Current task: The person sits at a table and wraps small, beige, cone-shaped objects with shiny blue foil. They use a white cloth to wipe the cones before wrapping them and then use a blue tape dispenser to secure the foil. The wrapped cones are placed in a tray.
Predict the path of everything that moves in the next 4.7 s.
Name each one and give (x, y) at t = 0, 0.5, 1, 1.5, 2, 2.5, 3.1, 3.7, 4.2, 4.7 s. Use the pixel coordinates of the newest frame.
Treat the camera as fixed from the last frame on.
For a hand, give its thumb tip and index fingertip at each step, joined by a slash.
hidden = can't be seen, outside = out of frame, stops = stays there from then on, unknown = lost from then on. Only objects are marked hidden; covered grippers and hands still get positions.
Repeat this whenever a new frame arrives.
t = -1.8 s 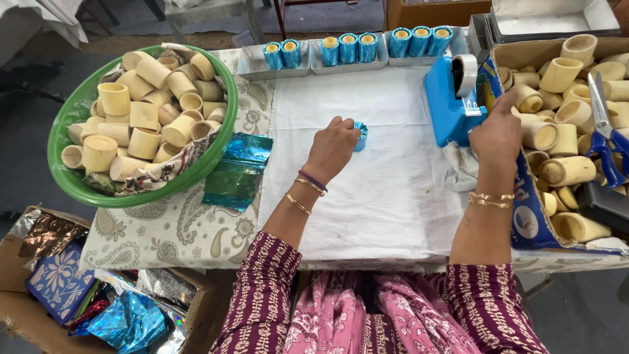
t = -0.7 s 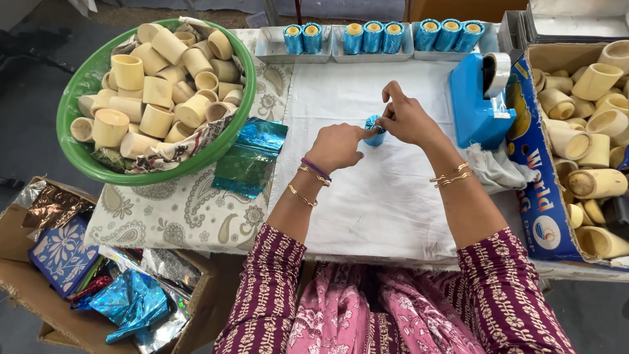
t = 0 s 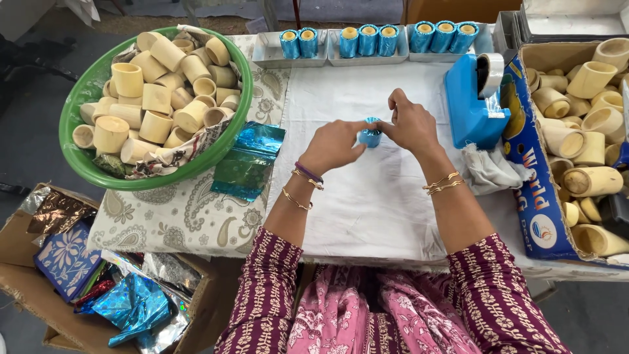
left hand: (361, 146)/(373, 128) (356, 147)/(369, 133) (361, 137)/(370, 110) (345, 118)/(349, 101) (375, 140)/(373, 130) (373, 132)/(370, 111) (373, 142)/(374, 114) (374, 143)/(373, 114) (374, 143)/(372, 111) (371, 133)/(373, 115)
right hand: (372, 128)/(393, 110) (374, 122)/(388, 110) (371, 148)/(379, 109) (379, 141)/(380, 113) (388, 143)/(390, 104) (551, 112)/(582, 106) (544, 107)/(570, 94) (540, 105)/(567, 90) (490, 59)/(490, 48) (370, 122)/(375, 118)

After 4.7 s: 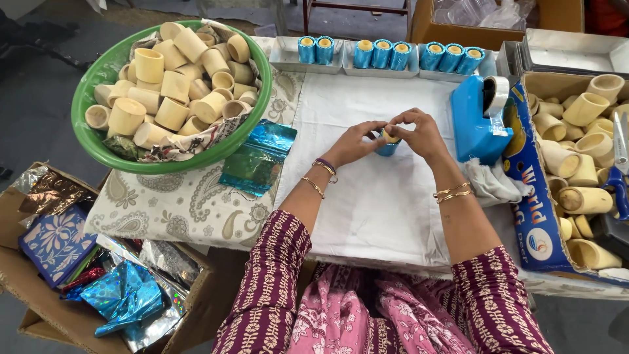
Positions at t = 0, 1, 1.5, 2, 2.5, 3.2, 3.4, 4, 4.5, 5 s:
blue foil-wrapped cup: (388, 142) (383, 145) (384, 144) (378, 142) (302, 42) (295, 44) (289, 48) stops
small beige disc lid: (391, 131) (384, 137) (385, 137) (380, 138) (301, 38) (296, 38) (287, 42) stops
white wiping cloth: (493, 184) (493, 184) (493, 184) (493, 184) (493, 184) (493, 184) (493, 184) (493, 184) (487, 175) (481, 166)
left hand: (387, 142)/(389, 124) (390, 139)/(390, 125) (390, 141)/(393, 121) (385, 157)/(382, 136) (312, 50)/(298, 27) (300, 50)/(286, 24) (294, 47)/(283, 21) (249, 95)/(247, 91) (261, 87)/(255, 86) (257, 94)/(249, 80)
right hand: (387, 131)/(391, 128) (392, 134)/(391, 129) (394, 139)/(397, 128) (393, 144)/(394, 123) (378, 143)/(380, 129) (379, 145)/(379, 133) (378, 145)/(378, 133) (417, 144)/(428, 137) (457, 176)/(471, 160) (474, 187)/(467, 164)

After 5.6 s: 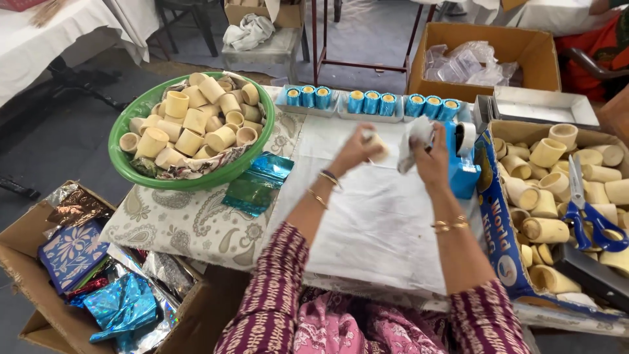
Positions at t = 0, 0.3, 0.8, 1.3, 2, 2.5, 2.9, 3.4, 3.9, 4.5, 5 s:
beige hollow cup: (374, 147) (366, 172) (380, 162) (374, 159) (386, 161) (381, 159) (379, 165) hidden hidden hidden (397, 178)
white wiping cloth: (415, 143) (371, 165) (387, 161) (385, 159) (404, 156) (374, 169) (387, 166) (385, 164) (380, 169) (384, 170) (419, 157)
left hand: (381, 146)/(375, 130) (375, 166)/(379, 162) (385, 155)/(381, 158) (377, 150)/(374, 153) (378, 145)/(384, 151) (376, 148)/(382, 155) (388, 165)/(381, 155) (378, 150)/(383, 157) (377, 150)/(381, 163) (378, 154)/(380, 167) (408, 178)/(401, 176)
right hand: (407, 142)/(418, 125) (373, 164)/(372, 151) (396, 152)/(387, 158) (382, 156)/(384, 146) (391, 152)/(396, 152) (383, 165)/(381, 158) (391, 163)/(394, 155) (395, 169)/(394, 151) (388, 171)/(388, 157) (387, 167)/(390, 158) (421, 148)/(414, 151)

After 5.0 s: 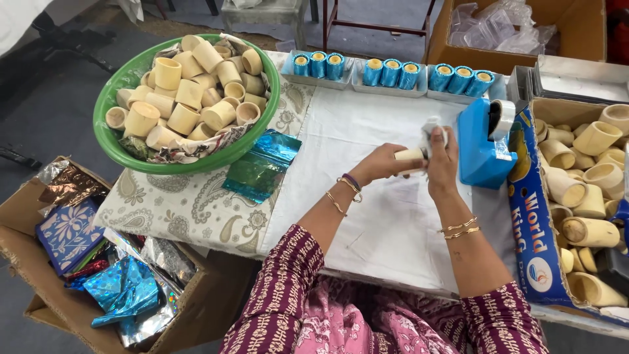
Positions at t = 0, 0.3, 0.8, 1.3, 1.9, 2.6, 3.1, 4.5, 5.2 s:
beige hollow cup: (409, 160) (398, 139) (404, 140) (437, 153) (429, 146) (411, 132) (410, 149) (377, 156) (386, 151)
white wiping cloth: (433, 137) (409, 142) (416, 136) (433, 137) (446, 129) (438, 135) (428, 149) (489, 207) (489, 207)
blue and silver foil sheet: hidden hidden hidden hidden hidden hidden hidden (251, 173) (333, 86)
green and silver foil sheet: hidden hidden hidden hidden hidden hidden hidden (244, 176) (312, 81)
left hand: (421, 161)/(412, 158) (402, 133)/(404, 129) (415, 141)/(410, 137) (433, 165)/(430, 159) (433, 161)/(427, 149) (400, 124)/(401, 117) (411, 133)/(420, 131) (280, 132)/(281, 132) (301, 94)/(297, 93)
right hand: (437, 128)/(429, 131) (416, 139)/(423, 129) (415, 136)/(424, 123) (444, 126)/(428, 134) (448, 128)/(433, 143) (436, 128)/(449, 123) (421, 132)/(421, 144) (376, 158)/(385, 134) (377, 163)/(389, 138)

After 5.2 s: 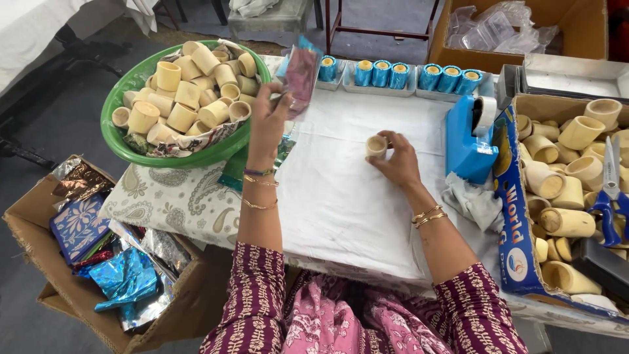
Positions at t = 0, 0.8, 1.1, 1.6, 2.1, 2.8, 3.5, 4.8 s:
beige hollow cup: (376, 148) (418, 123) (375, 147) (376, 165) (375, 164) (374, 162) (394, 135) (381, 150)
blue and silver foil sheet: (300, 77) (361, 157) (363, 151) (356, 139) (356, 139) (356, 139) (356, 145) (377, 145)
green and silver foil sheet: (300, 81) (363, 164) (366, 159) (345, 147) (283, 178) (262, 158) (251, 159) (251, 159)
left hand: (291, 93)/(287, 93) (362, 141)/(368, 129) (366, 134)/(363, 132) (357, 110)/(345, 119) (283, 149)/(277, 130) (274, 179)/(272, 159) (350, 184)/(349, 155) (372, 151)/(373, 148)
right hand: (368, 160)/(379, 136) (420, 122)/(425, 106) (372, 160)/(375, 137) (372, 181)/(371, 158) (371, 178)/(370, 152) (372, 175)/(370, 151) (387, 143)/(392, 126) (378, 165)/(379, 148)

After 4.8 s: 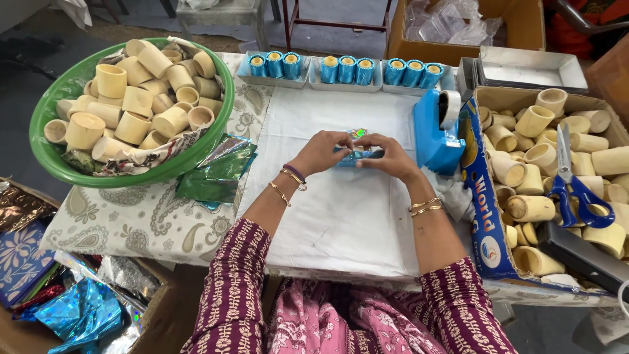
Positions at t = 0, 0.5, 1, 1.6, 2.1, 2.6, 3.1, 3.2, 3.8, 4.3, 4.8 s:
left hand: (348, 152)/(349, 148) (351, 158)/(351, 149) (350, 155)/(345, 150) (352, 157)/(348, 151) (352, 151)/(348, 147) (353, 152)/(349, 145) (352, 153)/(348, 146) (352, 153)/(348, 146) (352, 153)/(349, 146) (352, 158)/(350, 149) (347, 138)/(343, 124)
right hand: (356, 166)/(355, 148) (359, 162)/(357, 148) (442, 114)/(441, 117) (462, 132)/(465, 135) (469, 138)/(490, 120) (461, 157)/(481, 136) (370, 155)/(368, 152) (363, 153)/(363, 153) (361, 152)/(361, 148) (373, 140)/(374, 138) (359, 165)/(359, 153)

